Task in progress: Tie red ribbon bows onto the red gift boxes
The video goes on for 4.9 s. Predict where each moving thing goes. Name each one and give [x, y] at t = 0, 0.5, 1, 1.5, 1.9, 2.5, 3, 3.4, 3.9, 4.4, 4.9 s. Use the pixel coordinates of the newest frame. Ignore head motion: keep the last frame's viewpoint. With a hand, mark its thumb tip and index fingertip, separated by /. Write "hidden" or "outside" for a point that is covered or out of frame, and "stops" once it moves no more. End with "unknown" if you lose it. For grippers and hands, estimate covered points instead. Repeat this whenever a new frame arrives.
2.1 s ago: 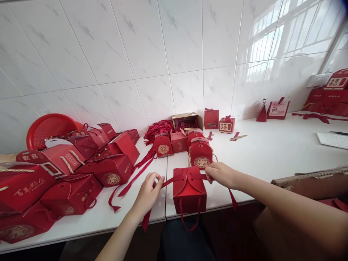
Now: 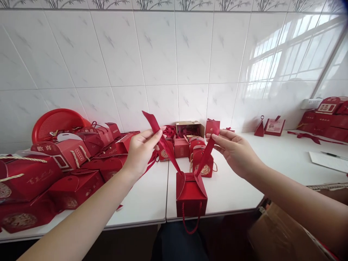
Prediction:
red gift box with red cord handle: [191, 194] [191, 194] [191, 194] [191, 194] [191, 194] [191, 194] [190, 189] [191, 192] [196, 200] [197, 201] [193, 194]
red satin ribbon: [172, 156] [171, 147] [184, 136] [181, 151] [186, 147] [185, 181] [189, 179] [189, 182] [191, 178] stops
left hand: [162, 131]/[165, 128] [169, 124]/[175, 124] [186, 136]/[179, 131] [179, 146]/[180, 138] [177, 143]/[176, 127] [157, 178]/[158, 178] [183, 181]/[175, 184] [174, 192]/[172, 195] [188, 181]/[194, 184] [193, 182]/[199, 186] [181, 178]/[181, 183]
right hand: [214, 135]/[212, 132] [206, 130]/[203, 131] [192, 139]/[188, 139] [195, 154]/[182, 153] [204, 148]/[196, 147] [220, 171]/[222, 174] [194, 179]/[203, 174] [210, 181]/[219, 186] [190, 182]/[193, 186] [198, 187]/[202, 185] [207, 184]/[210, 182]

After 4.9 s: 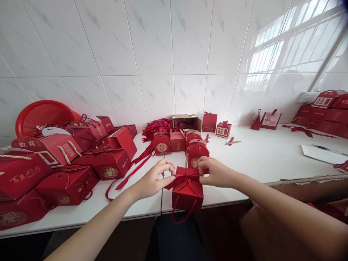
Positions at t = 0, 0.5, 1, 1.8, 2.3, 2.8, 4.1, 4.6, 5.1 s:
red gift box with red cord handle: [188, 190] [188, 190] [183, 197] [248, 153] stops
red satin ribbon: [186, 176] [186, 179] [182, 180] [248, 144] stops
red gift box with gold rope handle: [197, 154] [197, 154] [197, 154] [197, 154] [197, 154] [197, 154] [192, 179] stops
red satin ribbon: [134, 171] [134, 171] [134, 171] [151, 166] [192, 183] [207, 181] [219, 193] [221, 192] [221, 190]
left hand: [175, 175]/[175, 179] [174, 173]/[167, 181] [175, 177]/[172, 184] [150, 178]/[151, 183] [194, 211]/[196, 214] unknown
right hand: [201, 179]/[205, 178] [203, 181]/[207, 183] [194, 214]/[181, 176] [184, 192]/[183, 177] [192, 161]/[186, 162] [207, 149]/[207, 142] [199, 170]/[200, 176] [197, 170]/[200, 178] [198, 164]/[200, 168]

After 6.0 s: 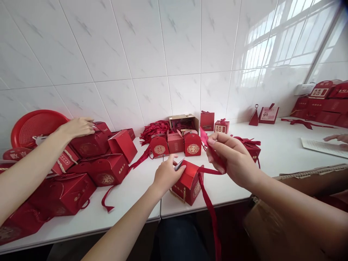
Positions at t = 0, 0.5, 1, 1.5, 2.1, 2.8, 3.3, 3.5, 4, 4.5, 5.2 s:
red gift box with gold rope handle: [186, 183] [194, 199] [197, 200] [195, 198] [189, 194] stops
red satin ribbon: [207, 192] [189, 175] [188, 177] [182, 174] [184, 181] [182, 176] [184, 182] [182, 184] [181, 179] [174, 180] [173, 177]
left hand: [185, 165]/[179, 158] [188, 178]/[185, 171] [185, 177]/[183, 171] [171, 176]/[168, 183] [171, 164]/[174, 175] [170, 176]/[159, 187] [171, 181]/[156, 190] [167, 183]/[151, 193] [156, 181]/[150, 187] [168, 196]/[171, 192] [145, 182]/[147, 179]
right hand: [207, 142]/[210, 151] [188, 174]/[192, 179] [188, 177]/[192, 183] [195, 172]/[198, 174] [199, 181]/[205, 185] [196, 175]/[211, 181] [199, 182]/[214, 183] [199, 183]/[213, 186] [210, 172]/[210, 173] [213, 191]/[204, 178] [212, 155]/[217, 155]

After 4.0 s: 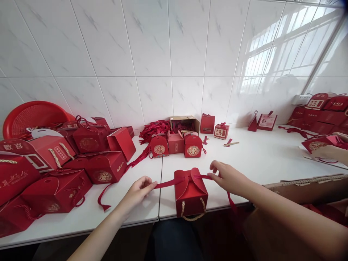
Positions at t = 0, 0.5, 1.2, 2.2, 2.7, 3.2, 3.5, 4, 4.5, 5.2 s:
red satin ribbon: [182, 180] [174, 181] [174, 178] [167, 146] [175, 137] [182, 134] [180, 139] [183, 157] [187, 179] [187, 177]
left hand: [157, 181]/[150, 187] [168, 197]/[171, 193] [144, 182]/[147, 178] [161, 122]/[165, 122] [178, 122]/[182, 123] [185, 135]/[184, 134] [177, 134]/[179, 133] [158, 146]/[159, 143] [141, 174]/[146, 176] [181, 174]/[174, 180]
right hand: [211, 174]/[211, 176] [214, 193]/[204, 180] [215, 157]/[219, 158] [210, 126]/[206, 130] [196, 118]/[196, 126] [190, 131]/[184, 135] [193, 143]/[183, 144] [216, 150]/[217, 155] [251, 180]/[244, 181] [195, 176]/[205, 176]

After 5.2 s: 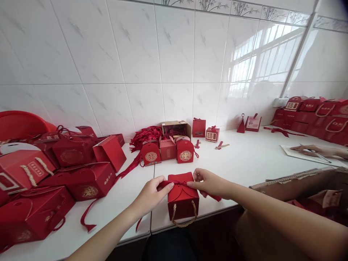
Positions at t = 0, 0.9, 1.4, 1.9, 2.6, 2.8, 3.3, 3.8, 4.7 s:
red gift box with gold rope handle: [183, 196] [185, 201] [190, 196] [192, 193] [192, 203] [192, 211] [187, 215] [227, 142] [227, 142]
red satin ribbon: [179, 185] [183, 187] [184, 175] [188, 177] [192, 183] [193, 185] [188, 192] [186, 187] [228, 136]
left hand: [173, 183]/[166, 189] [177, 201]/[179, 208] [182, 178]/[186, 183] [180, 185]/[188, 183] [187, 189]/[195, 189] [189, 191]/[195, 191] [188, 194]/[188, 197] [174, 188]/[176, 191] [169, 188]/[166, 188]
right hand: [187, 183]/[197, 182] [197, 175]/[198, 183] [192, 174]/[193, 180] [186, 180]/[191, 186] [194, 189]/[197, 189] [196, 195]/[199, 195] [195, 199]/[195, 200] [201, 193]/[201, 194] [200, 195]/[205, 198]

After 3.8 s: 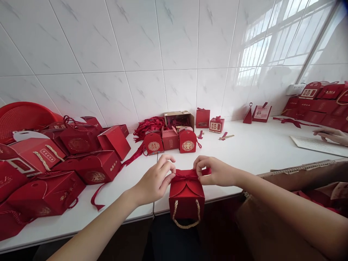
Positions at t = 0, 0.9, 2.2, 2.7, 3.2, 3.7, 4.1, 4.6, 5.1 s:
red satin ribbon: [186, 175] [231, 125] stops
red satin ribbon: [94, 196] [94, 196] [126, 194] [177, 179] [209, 180] [209, 171] [204, 164] [190, 162] [191, 152]
red satin ribbon: hidden hidden hidden [165, 194] [171, 182] [181, 189] [160, 208] stops
red satin ribbon: hidden [132, 157] [131, 157] [137, 167] [149, 163] [130, 169] stops
left hand: [174, 176]/[175, 179] [169, 176]/[167, 176] [159, 177]/[159, 178] [166, 173]/[167, 169] [135, 164]/[140, 160] [165, 175]/[169, 164] [160, 158]/[161, 150] [183, 161]/[180, 171] [178, 160]/[179, 161]
right hand: [200, 181]/[201, 182] [200, 183]/[204, 186] [193, 197]/[183, 184] [188, 186]/[194, 193] [200, 148]/[212, 159] [204, 151]/[200, 146] [200, 147]/[197, 150] [197, 156]/[195, 157] [209, 153]/[203, 145]

